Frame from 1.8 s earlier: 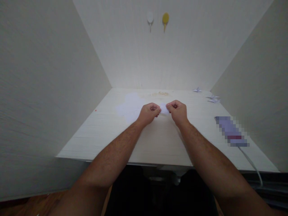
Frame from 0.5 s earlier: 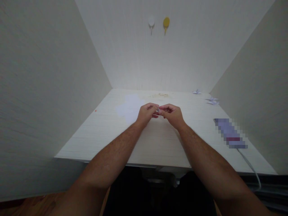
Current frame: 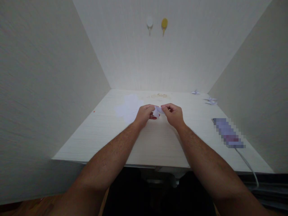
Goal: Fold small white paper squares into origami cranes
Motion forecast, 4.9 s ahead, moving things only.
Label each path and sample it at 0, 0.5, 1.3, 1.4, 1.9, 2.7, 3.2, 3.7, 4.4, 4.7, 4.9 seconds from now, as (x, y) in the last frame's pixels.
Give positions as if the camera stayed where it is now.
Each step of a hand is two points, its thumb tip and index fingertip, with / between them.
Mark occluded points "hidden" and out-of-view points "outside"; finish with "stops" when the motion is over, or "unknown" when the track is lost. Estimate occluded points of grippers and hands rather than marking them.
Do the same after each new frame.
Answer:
small folded white paper: (158, 112) (157, 116) (157, 117) (157, 117) (154, 118) (153, 117) (153, 117) (154, 117) (155, 120) (155, 119) (154, 116)
left hand: (156, 109)/(158, 109) (156, 112)/(158, 112) (156, 112)/(157, 114) (156, 112)/(156, 115) (155, 113)/(154, 113) (155, 112)/(156, 112) (155, 112)/(156, 112) (157, 112)/(155, 114) (158, 115)/(157, 117) (156, 114)/(155, 115) (152, 110)/(151, 112)
right hand: (162, 107)/(161, 108) (160, 110)/(159, 110) (160, 111)/(159, 112) (160, 112)/(158, 112) (161, 114)/(156, 113) (161, 116)/(157, 115) (161, 116)/(157, 116) (160, 115)/(157, 113) (160, 116)/(161, 118) (160, 116)/(161, 118) (164, 115)/(164, 118)

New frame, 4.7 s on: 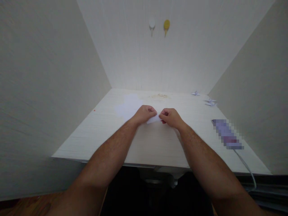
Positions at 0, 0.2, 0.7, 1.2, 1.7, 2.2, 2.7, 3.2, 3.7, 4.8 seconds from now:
small folded white paper: (155, 119) (154, 116) (156, 119) (156, 119) (157, 119) (154, 114) (160, 110) (158, 116) (158, 116) (156, 118)
left hand: (156, 114)/(155, 115) (153, 110)/(151, 112) (157, 114)/(157, 116) (159, 115)/(157, 115) (158, 113)/(157, 115) (153, 108)/(156, 109) (156, 113)/(155, 113) (155, 113)/(155, 116) (155, 114)/(155, 117) (153, 113)/(152, 115)
right hand: (160, 116)/(161, 118) (163, 116)/(164, 118) (160, 114)/(160, 116) (161, 114)/(161, 116) (161, 114)/(162, 116) (161, 111)/(164, 115) (162, 107)/(160, 111) (160, 112)/(160, 112) (160, 113)/(161, 113) (160, 115)/(157, 114)

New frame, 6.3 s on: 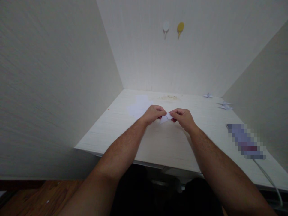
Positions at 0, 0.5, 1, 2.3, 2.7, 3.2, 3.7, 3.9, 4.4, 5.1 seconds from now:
left hand: (166, 114)/(164, 115) (166, 115)/(165, 116) (167, 115)/(165, 116) (169, 115)/(167, 116) (169, 115)/(167, 116) (169, 114)/(167, 116) (167, 113)/(165, 115) (166, 113)/(163, 114) (162, 110)/(160, 112) (165, 114)/(164, 116)
right hand: (170, 113)/(170, 115) (170, 115)/(171, 118) (170, 115)/(171, 118) (170, 114)/(172, 118) (170, 115)/(172, 118) (170, 115)/(172, 118) (171, 115)/(172, 118) (171, 116)/(172, 118) (176, 114)/(177, 116) (170, 114)/(172, 117)

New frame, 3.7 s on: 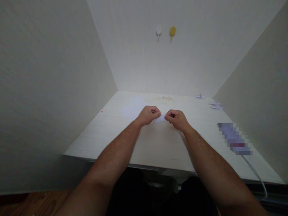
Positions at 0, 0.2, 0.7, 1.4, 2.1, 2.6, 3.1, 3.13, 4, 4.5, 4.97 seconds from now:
small folded white paper: (161, 118) (160, 118) (157, 115) (160, 119) (161, 114) (163, 114) (162, 112) (162, 112) (161, 112) (163, 112) (165, 112)
left hand: (161, 114)/(159, 116) (161, 114)/(158, 116) (157, 111)/(155, 113) (160, 115)/(159, 117) (160, 111)/(160, 110) (162, 113)/(163, 111) (165, 114)/(164, 111) stops
right hand: (165, 117)/(167, 119) (166, 117)/(167, 120) (170, 115)/(172, 117) (165, 115)/(167, 118) (162, 116)/(164, 114) (162, 117)/(163, 115) (163, 115)/(163, 113) (163, 115)/(163, 113) (161, 115)/(163, 113) (164, 115)/(164, 112) (168, 114)/(166, 109)

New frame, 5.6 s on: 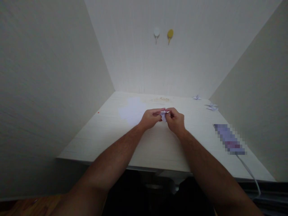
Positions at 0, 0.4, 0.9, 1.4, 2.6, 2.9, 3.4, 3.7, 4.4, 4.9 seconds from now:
small folded white paper: (164, 115) (163, 115) (163, 114) (161, 114) (161, 115) (159, 117) (157, 115) (156, 115) (159, 115) (160, 114)
left hand: (163, 117)/(165, 109) (163, 115)/(164, 110) (162, 113)/(162, 109) (163, 114)/(159, 107) (160, 114)/(162, 111) (160, 115)/(162, 113) (160, 115)/(160, 114) (160, 114)/(159, 114) (160, 115)/(160, 116) (162, 115)/(162, 112)
right hand: (167, 114)/(165, 112) (167, 115)/(163, 112) (167, 114)/(164, 112) (165, 116)/(162, 112) (165, 112)/(165, 110) (163, 113)/(161, 111) (161, 116)/(160, 111) (161, 117)/(159, 111) (163, 113)/(163, 113) (164, 113)/(164, 111)

